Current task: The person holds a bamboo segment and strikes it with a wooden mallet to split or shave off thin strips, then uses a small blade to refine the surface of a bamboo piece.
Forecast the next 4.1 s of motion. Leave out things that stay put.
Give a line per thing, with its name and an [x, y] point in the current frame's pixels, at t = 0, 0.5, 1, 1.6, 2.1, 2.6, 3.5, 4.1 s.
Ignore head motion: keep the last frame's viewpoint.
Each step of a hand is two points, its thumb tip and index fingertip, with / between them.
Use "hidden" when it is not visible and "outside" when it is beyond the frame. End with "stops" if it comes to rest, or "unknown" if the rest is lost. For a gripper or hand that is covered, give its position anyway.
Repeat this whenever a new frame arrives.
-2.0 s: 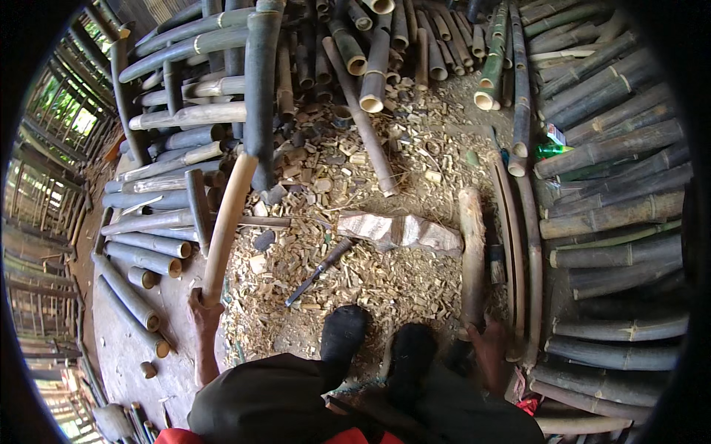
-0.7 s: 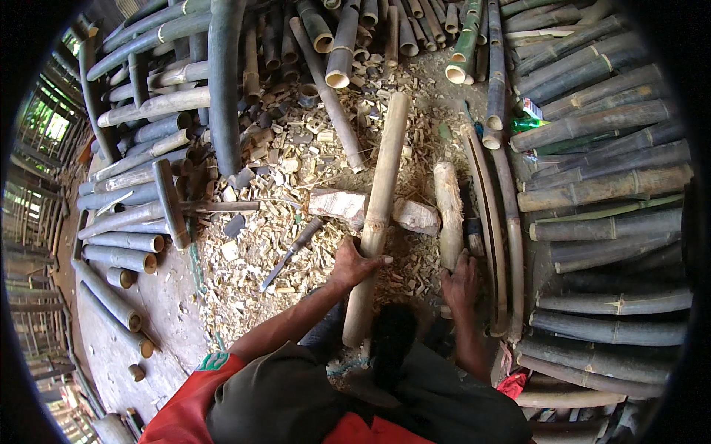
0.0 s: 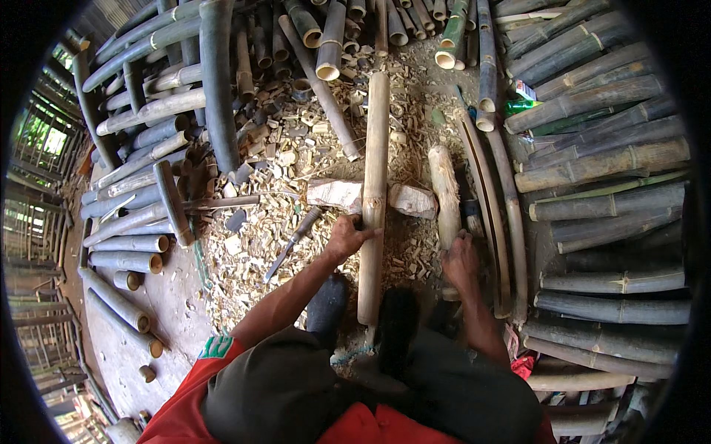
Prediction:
left hand: [380, 232]/[371, 228] [386, 233]/[373, 226] [335, 230]/[317, 219] [312, 233]/[301, 221] stops
right hand: [448, 252]/[463, 231] [449, 250]/[463, 234] [452, 254]/[468, 234] [371, 264]/[389, 251] [374, 266]/[382, 253] [362, 257]/[391, 245] [370, 260]/[381, 246] [374, 261]/[381, 246]

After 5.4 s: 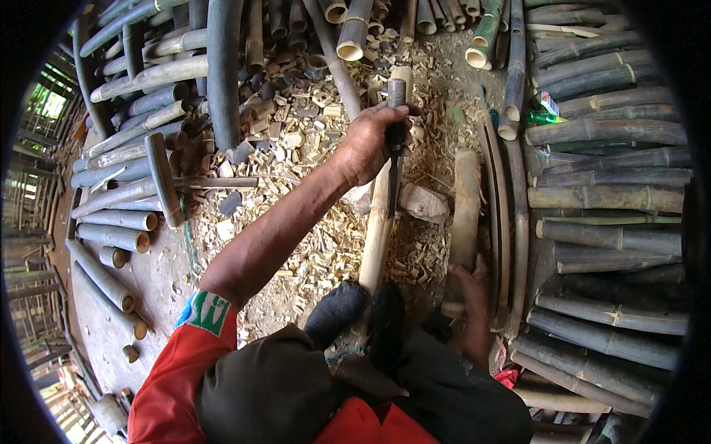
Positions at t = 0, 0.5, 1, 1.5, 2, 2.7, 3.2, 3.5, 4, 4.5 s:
thick frayed wooden mallet: [465, 231] [510, 231] [533, 219] [538, 213] [515, 105] [640, 96] [519, 134] [559, 173] [554, 198] [548, 194]
metal chisel with dark handle: [396, 144] [422, 153] [419, 156] [416, 158] [401, 154] [407, 158] [393, 199] [374, 102] [447, 170] [443, 173]
left hand: [408, 109]/[415, 112] [468, 151]/[446, 161] [459, 154]/[449, 162] [443, 152]/[446, 150] [431, 148]/[427, 156] [437, 145]/[430, 159] [413, 202]/[410, 210] [413, 81]/[406, 100] [485, 179]/[468, 184] [479, 183]/[463, 186]
right hand: [450, 266]/[476, 251] [502, 257]/[485, 239] [514, 258]/[504, 235] [519, 257]/[517, 230] [520, 172]/[541, 100] [608, 124]/[615, 79] [495, 210]/[530, 157] [527, 232]/[544, 193] [528, 245]/[528, 222] [524, 242]/[523, 217]

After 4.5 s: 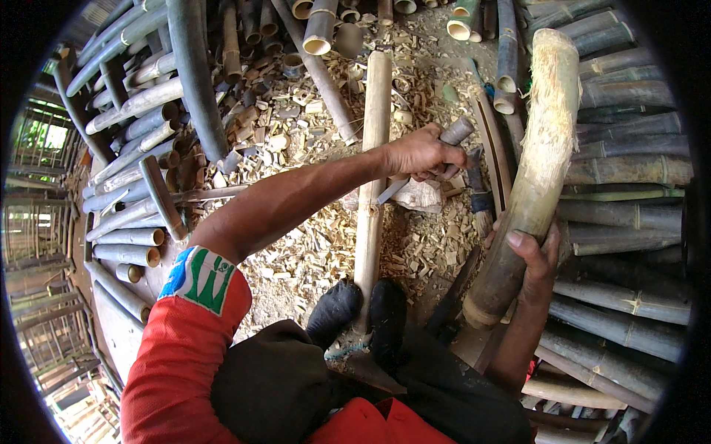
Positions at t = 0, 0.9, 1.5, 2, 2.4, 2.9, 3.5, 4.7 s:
thick frayed wooden mallet: [541, 175] [578, 107] [647, 136] [607, 117] [513, 118] [506, 141] [555, 161] [485, 170]
metal chisel with dark handle: [425, 160] [398, 149] [423, 159] [409, 160] [413, 161] [411, 163] [428, 218] [413, 213]
left hand: [468, 166]/[450, 172] [443, 150]/[437, 157] [447, 165]/[441, 167] [443, 164]/[435, 169] [443, 164]/[435, 168] [450, 179]/[439, 183] [454, 245]/[445, 241] [436, 211]/[428, 215]
right hand: [519, 233]/[521, 202] [582, 165]/[597, 134] [618, 150]/[612, 124] [589, 161]/[603, 128] [524, 202]/[549, 142] [520, 220]/[545, 160] [527, 248]/[564, 198] [491, 252]/[523, 183]

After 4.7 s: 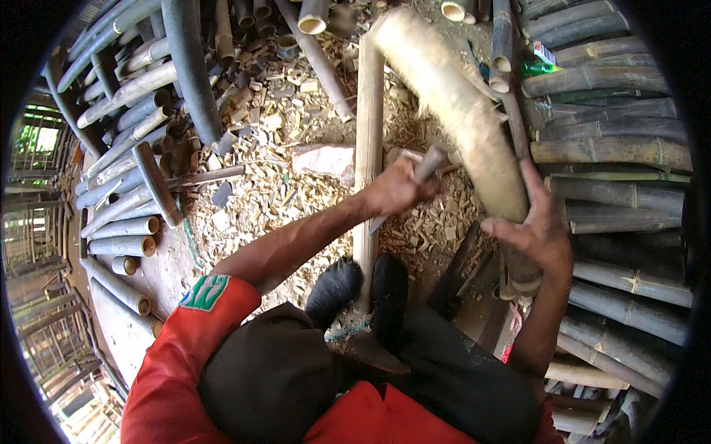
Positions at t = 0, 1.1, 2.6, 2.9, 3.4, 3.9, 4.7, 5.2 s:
thick frayed wooden mallet: [480, 139] [555, 157] [515, 154] [511, 155] [557, 118] [375, 86] [409, 114] [361, 168]
metal chisel with dark handle: [408, 186] [394, 237] [289, 174] [290, 174] [303, 165] [304, 170] [296, 219] [323, 227]
left hand: [431, 183]/[423, 188] [442, 239]/[423, 247] [280, 131]/[302, 148] [285, 130]/[304, 148] [345, 130]/[347, 149] [325, 130]/[328, 153] [302, 179]/[314, 198] [366, 194]/[363, 217]
right hand: [490, 220]/[518, 153] [533, 223]/[548, 174] [496, 234]/[514, 182] [494, 235]/[514, 180] [527, 200]/[556, 134] [428, 172]/[435, 80] [429, 212]/[457, 120] [431, 222]/[414, 136]

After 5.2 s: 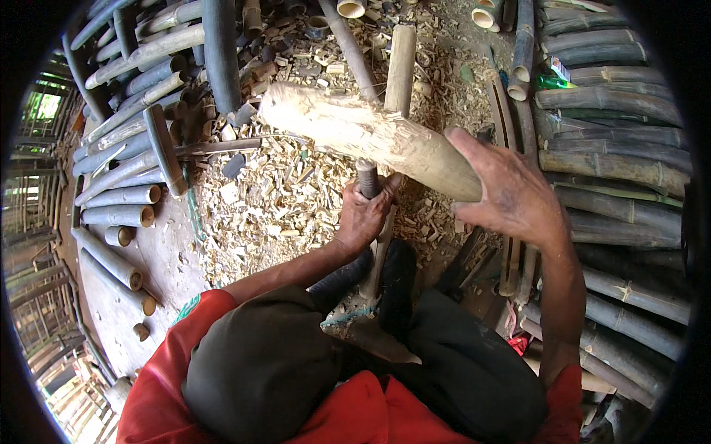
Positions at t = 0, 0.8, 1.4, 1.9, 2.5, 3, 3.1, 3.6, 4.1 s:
pale peeled bamboo tube: [389, 180] [389, 180] [392, 162] [395, 154] [397, 170] [405, 165] [407, 166] [415, 169] [437, 157]
thick frayed wooden mallet: [405, 150] [488, 151] [471, 155] stops
metal chisel with dark handle: [370, 200] [341, 198] [345, 197] [308, 166] [331, 215] stops
left hand: [398, 178]/[390, 201] [340, 165]/[343, 177] [341, 163]/[343, 177] [327, 166]/[320, 172] [386, 237]/[366, 236] [384, 238]/[368, 237] [384, 238]/[368, 237] [386, 204]/[384, 221] [382, 189]/[378, 215]
right hand: [464, 210]/[459, 129] [476, 184]/[496, 159] [369, 260]/[389, 257] [378, 263]/[389, 267] [361, 279]/[366, 277] [361, 283]/[366, 282] [362, 284]/[367, 282] [359, 285]/[361, 283] [360, 300]/[361, 293]

